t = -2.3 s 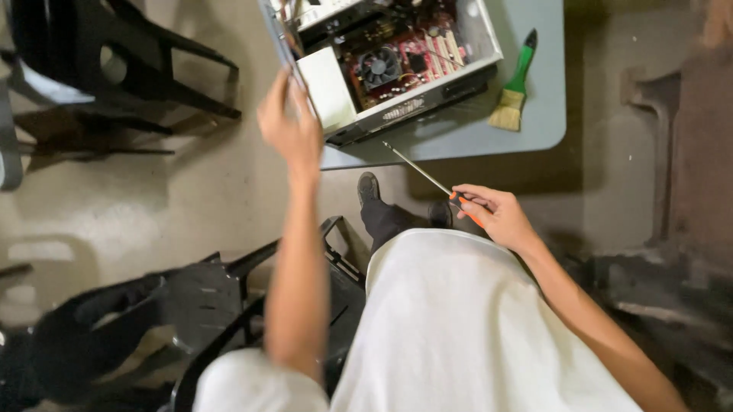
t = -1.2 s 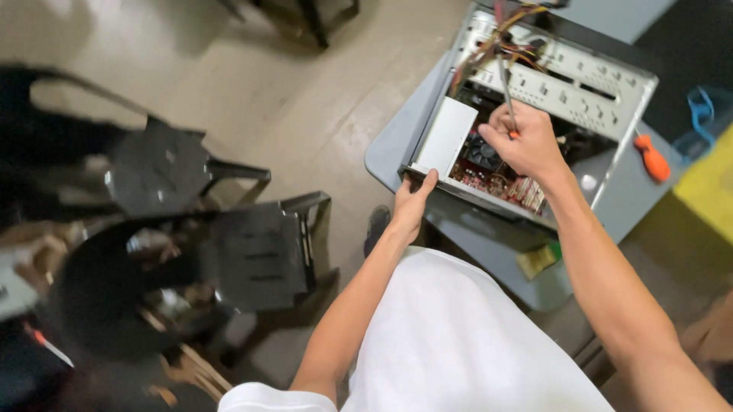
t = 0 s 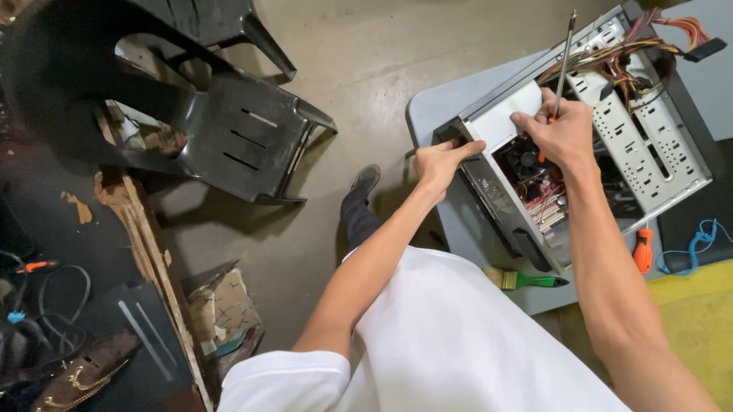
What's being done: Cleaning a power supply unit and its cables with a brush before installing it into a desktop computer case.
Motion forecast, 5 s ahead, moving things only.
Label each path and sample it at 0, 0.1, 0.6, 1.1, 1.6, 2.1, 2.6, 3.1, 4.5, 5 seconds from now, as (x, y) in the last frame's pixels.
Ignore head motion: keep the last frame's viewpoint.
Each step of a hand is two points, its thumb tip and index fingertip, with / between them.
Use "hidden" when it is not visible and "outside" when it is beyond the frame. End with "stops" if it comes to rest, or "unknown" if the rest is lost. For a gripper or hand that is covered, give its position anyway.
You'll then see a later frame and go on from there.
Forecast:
long screwdriver with orange and black handle: (558, 97) (556, 97) (566, 103) (564, 109) (565, 112) (570, 109) (566, 108) (566, 112) (537, 329) (575, 294)
left hand: (482, 144)/(453, 142) (485, 143)/(456, 140) (492, 167)/(452, 146) (491, 171)/(469, 165) (490, 169)/(444, 151) (489, 171)/(465, 152) (493, 175)/(476, 166) (494, 173)/(440, 124) (618, 75)/(632, 59) (631, 51)/(641, 48)
right hand: (513, 120)/(537, 134) (513, 120)/(536, 134) (519, 119)/(551, 134) (518, 118)/(549, 134) (519, 121)/(553, 139) (523, 120)/(555, 132) (519, 119)/(556, 135) (521, 121)/(558, 137) (513, 295)/(504, 323) (545, 265)/(546, 304)

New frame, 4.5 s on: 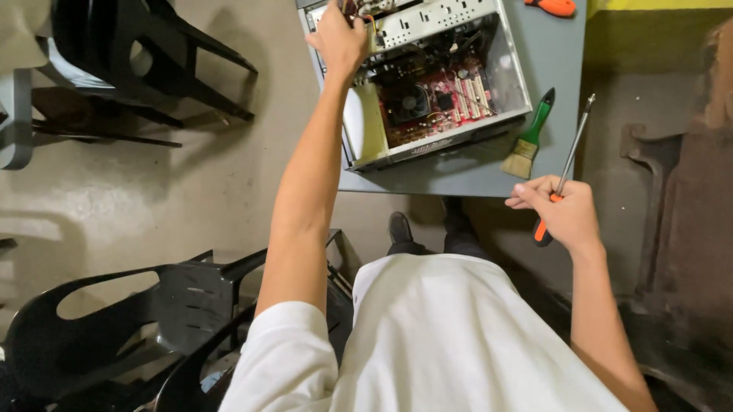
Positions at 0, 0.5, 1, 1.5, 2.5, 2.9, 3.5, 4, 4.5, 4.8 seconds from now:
gray power supply unit with cables: (363, 121) (360, 122) (364, 129) (355, 118) (363, 134) (361, 143) (369, 141) (361, 136) (356, 129) (356, 130)
long screwdriver with orange and black handle: (562, 181) (536, 137) (538, 145) (533, 160) (499, 195) (503, 213) (512, 197) (519, 202) (522, 209) (509, 207)
left hand: (355, 23)/(346, 8) (329, 32)/(331, 22) (410, 62)/(403, 74) (401, 76)/(402, 76) (362, 148)/(383, 108) (394, 131)/(366, 85) (381, 143)/(384, 114) (354, 160)/(367, 119) (358, 151)/(361, 111) (364, 144)/(373, 109)
right hand: (519, 188)/(543, 210) (497, 152)/(535, 169) (498, 160)/(533, 178) (496, 172)/(528, 191) (468, 207)/(498, 230) (472, 223)/(502, 245) (484, 215)/(516, 232) (489, 218)/(509, 238) (492, 225)/(510, 245) (486, 226)/(505, 245)

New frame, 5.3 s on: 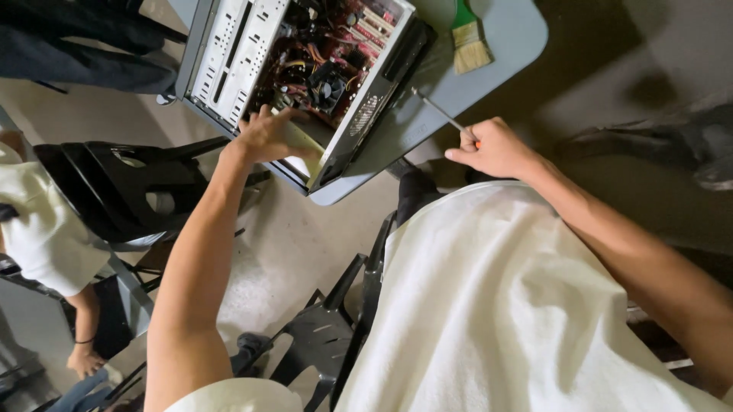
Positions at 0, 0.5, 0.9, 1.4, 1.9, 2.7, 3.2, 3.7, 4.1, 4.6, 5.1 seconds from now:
gray power supply unit with cables: (300, 149) (301, 150) (286, 143) (274, 137) (270, 137) (294, 150) (296, 146) (285, 144) (260, 148) (284, 139) (283, 132)
long screwdriver with orange and black handle: (455, 124) (443, 22) outside outside hidden hidden hidden hidden hidden hidden hidden
left hand: (314, 159)/(303, 117) (298, 141)/(299, 116) (306, 145)/(273, 109) (269, 192)/(268, 187) (278, 170)/(263, 173) (281, 103)/(239, 109) (278, 101)/(253, 98) (257, 100)/(224, 105) (178, 100)/(216, 101) (260, 35)/(254, 49) (289, 135)/(247, 141)
right hand: (454, 154)/(481, 156) (455, 42)/(455, 46) outside outside (253, 138)/(250, 100) (297, 91)/(285, 65) (307, 97)/(301, 71) (260, 111)/(267, 91) (174, 82)/(189, 79) (259, 115)/(258, 104) (258, 108)/(281, 106)

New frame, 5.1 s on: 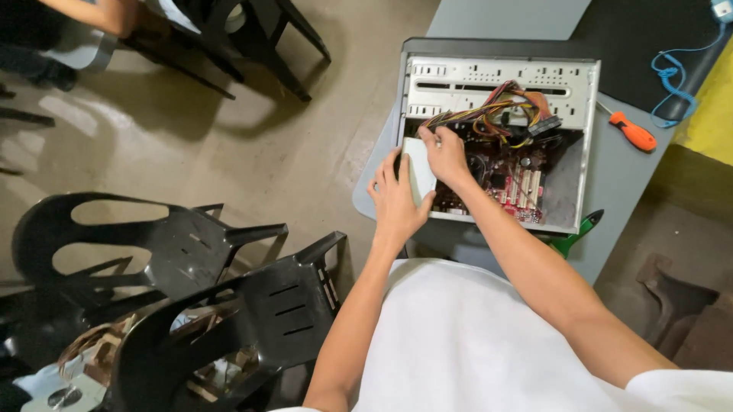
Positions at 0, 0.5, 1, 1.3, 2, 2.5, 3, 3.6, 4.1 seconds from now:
gray power supply unit with cables: (419, 169) (418, 171) (430, 171) (440, 157) (498, 169) (502, 203) (486, 173) (513, 155) (497, 149)
left hand: (435, 193)/(410, 157) (432, 198)/(405, 158) (438, 201)/(409, 169) (456, 202)/(416, 158) (524, 218)/(411, 162) (458, 178)/(424, 144) (413, 145)/(431, 167) (431, 159)/(472, 169) (521, 212)/(449, 124)
right hand: (422, 130)/(431, 147) (425, 123)/(429, 140) (446, 119)/(446, 135) (461, 106)/(457, 121) (577, 66)/(552, 76) (667, 66)/(635, 67) (554, 77)/(546, 106) (568, 111)/(554, 101) (510, 109)/(526, 113)

